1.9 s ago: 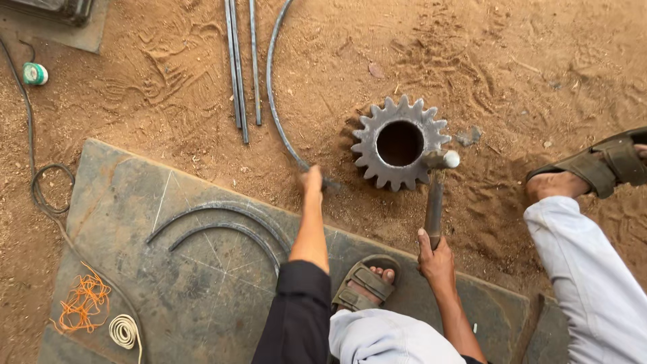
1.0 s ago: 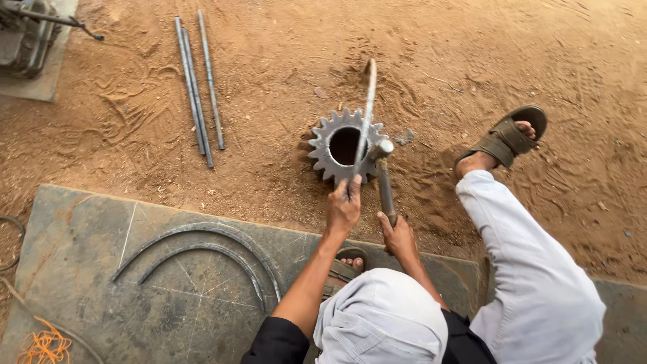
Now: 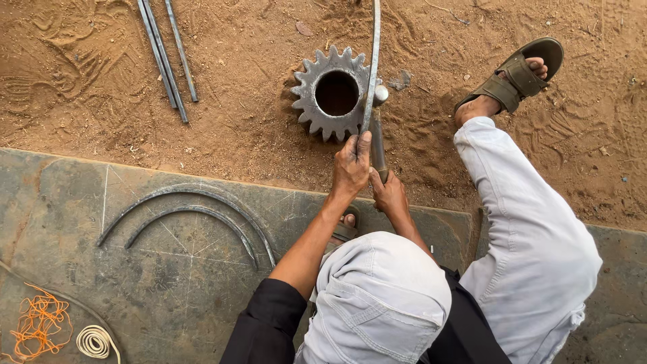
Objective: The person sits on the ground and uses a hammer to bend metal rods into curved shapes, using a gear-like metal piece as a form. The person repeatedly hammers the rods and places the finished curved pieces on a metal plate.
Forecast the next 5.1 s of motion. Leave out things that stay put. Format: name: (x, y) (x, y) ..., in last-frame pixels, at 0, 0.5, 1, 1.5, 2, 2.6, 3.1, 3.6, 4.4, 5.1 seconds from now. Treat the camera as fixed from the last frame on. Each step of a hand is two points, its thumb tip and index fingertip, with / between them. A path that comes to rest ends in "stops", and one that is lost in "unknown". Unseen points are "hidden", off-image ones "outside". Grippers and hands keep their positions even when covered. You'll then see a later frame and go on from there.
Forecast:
short-handled sledge hammer: (377, 131) (373, 131) (393, 60) (376, 62) (351, 71) (362, 135) (363, 141) (374, 179) (372, 178) (367, 134)
long curved metal rod: (374, 66) (323, 81) (311, 94) (306, 102) (295, 108) (289, 106) (347, 72) (370, 64) (372, 88) (321, 80)
left hand: (367, 136)/(367, 153) (288, 167)/(300, 184) (284, 166)/(293, 184) (280, 177)/(289, 195) (268, 193)/(278, 209) (259, 203)/(271, 221) (343, 145)/(343, 160) (372, 119)/(368, 127) (382, 95)/(378, 116) (306, 140)/(315, 157)
right hand: (371, 169)/(379, 182) (366, 168)/(375, 177) (367, 131)/(368, 130) (367, 117)/(369, 125) (353, 125)/(359, 136) (358, 173)/(370, 180) (359, 176)/(370, 189) (364, 181)/(373, 188) (362, 183)/(371, 193) (364, 170)/(370, 181)

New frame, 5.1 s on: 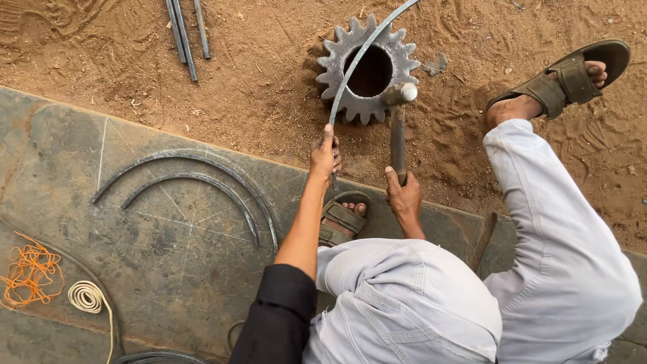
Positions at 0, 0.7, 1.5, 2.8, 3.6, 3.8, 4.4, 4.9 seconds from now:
short-handled sledge hammer: (397, 129) (369, 74) (402, 136) (399, 138) (400, 137) (401, 140) (434, 95) (402, 129)
long curved metal rod: (356, 61) (348, 58) (341, 56) (389, 66) (376, 64) (378, 103) (368, 129) (367, 133)
left hand: (330, 127)/(336, 146) (321, 127)/(325, 148) (317, 147)/(322, 164) (384, 134)/(378, 148) (362, 117)/(369, 144) (349, 160)/(336, 179) (327, 201)/(314, 205) (323, 204)/(306, 209)
right hand: (388, 169)/(392, 180) (368, 118)/(383, 130) (394, 171)/(404, 183) (388, 176)/(393, 190) (389, 173)/(394, 188) (390, 177)/(394, 189) (399, 155)/(402, 155) (395, 167)/(401, 181)

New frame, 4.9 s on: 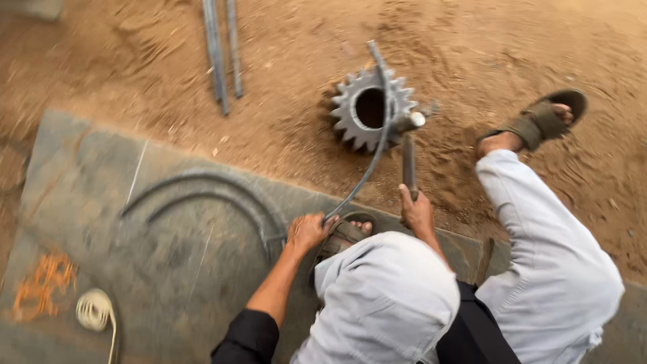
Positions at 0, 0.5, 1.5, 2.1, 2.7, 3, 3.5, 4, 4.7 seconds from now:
short-handled sledge hammer: (408, 154) (417, 163) (420, 190) (419, 194) (416, 199) (413, 194) (418, 167) (444, 113) (520, 107)
long curved metal rod: (378, 155) (318, 168) (381, 87) (370, 99) (394, 87) (398, 90) (387, 97) (390, 95) (379, 107)
left hand: (338, 217)/(322, 223) (300, 210)/(292, 225) (341, 143)/(352, 156) (331, 154)/(337, 163) (344, 159)/(337, 178) (329, 145)/(318, 157) (344, 134)/(328, 148) (339, 145)/(326, 156) (323, 156)/(311, 166)
right hand: (403, 185)/(408, 200) (401, 198)/(403, 210) (406, 209)/(403, 224) (410, 214)/(407, 228) (408, 210)/(401, 224) (422, 190)/(399, 199) (411, 181)/(409, 191) (424, 149)/(418, 147) (448, 139)/(446, 126)

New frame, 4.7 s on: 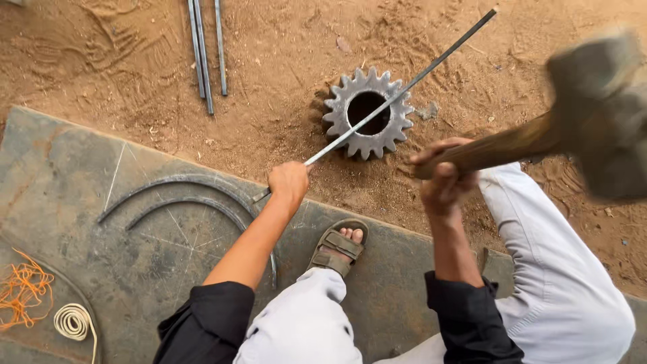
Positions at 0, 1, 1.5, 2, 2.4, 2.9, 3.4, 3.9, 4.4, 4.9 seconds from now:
short-handled sledge hammer: (531, 140) (436, 118) (415, 125) (401, 143) (493, 115) (407, 162) (397, 170) (392, 167) (393, 166) (387, 166)
long curved metal rod: (372, 115) (324, 146) (307, 152) (300, 150) (289, 147) (288, 132) (222, 78) (275, 67) (346, 111) (353, 106)
left hand: (311, 167)/(298, 177) (263, 181)/(261, 178) (241, 181)/(238, 170) (219, 176)/(212, 162) (200, 162)/(193, 156) (201, 149)/(196, 152) (213, 222)/(211, 237) outside (245, 77)/(255, 112) (252, 142)/(264, 160)
right hand: (447, 170)/(445, 153) (415, 179)/(419, 183) (399, 179)/(407, 183) (394, 184)/(404, 183) (431, 166)/(437, 160) (405, 209)/(417, 207) (388, 212)/(403, 204) (382, 206)/(394, 203) (386, 210)/(390, 212) (377, 201)/(389, 205)

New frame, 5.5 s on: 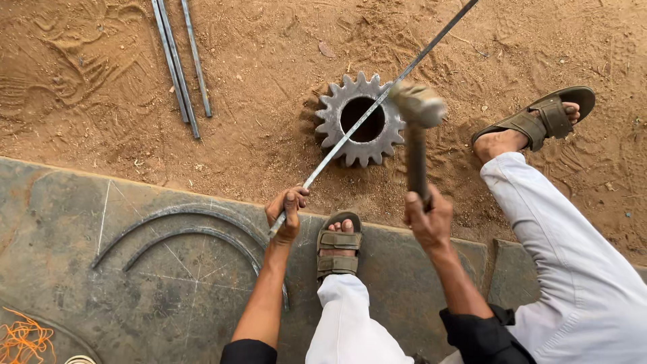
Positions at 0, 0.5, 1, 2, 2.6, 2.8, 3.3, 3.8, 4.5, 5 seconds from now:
short-handled sledge hammer: (416, 147) (428, 128) (389, 145) (486, 109) (479, 106) (516, 134) (481, 107) (429, 119) (409, 158) (394, 173)
long curved metal rod: (369, 111) (365, 120) (360, 131) (328, 163) (319, 172) (306, 177) (294, 190) (282, 188) (302, 174) (356, 159)
left hand: (291, 193)/(302, 197) (290, 194)/(301, 195) (277, 199)/(289, 207) (238, 195)/(250, 213) (215, 191)/(226, 212) (202, 182)/(215, 202) (190, 169)/(198, 202) (181, 156)/(188, 188) (187, 166)/(201, 194) (227, 176)/(239, 192)
right hand: (409, 194)/(411, 199) (418, 175)/(412, 188) (394, 178)/(401, 182) (445, 182)/(449, 180) (442, 183)/(446, 179) (441, 174)/(442, 180) (443, 180)/(448, 176) (417, 185)/(427, 187) (402, 211)/(414, 207) (394, 222)/(406, 215)

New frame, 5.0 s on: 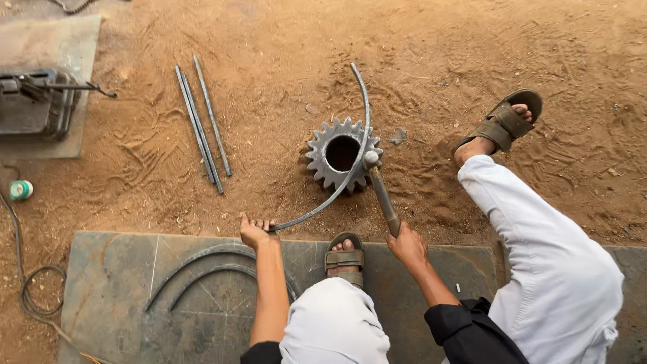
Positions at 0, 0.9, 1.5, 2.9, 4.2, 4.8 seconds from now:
short-handled sledge hammer: (381, 192) (382, 185) (377, 159) (365, 159) (377, 147) (363, 161)
long curved metal rod: (344, 185) (346, 146) (333, 147) (296, 172) (259, 187) (249, 186)
left hand: (240, 214)/(250, 225) (236, 186)/(254, 200) (238, 194)/(257, 204) (198, 186)/(218, 200) (157, 159)/(175, 184) (150, 134)/(159, 165)
right hand: (389, 235)/(401, 228) (378, 218)/(391, 223) (362, 185)/(372, 183) (366, 202)/(374, 197) (376, 204)/(386, 203) (372, 209)/(384, 204)

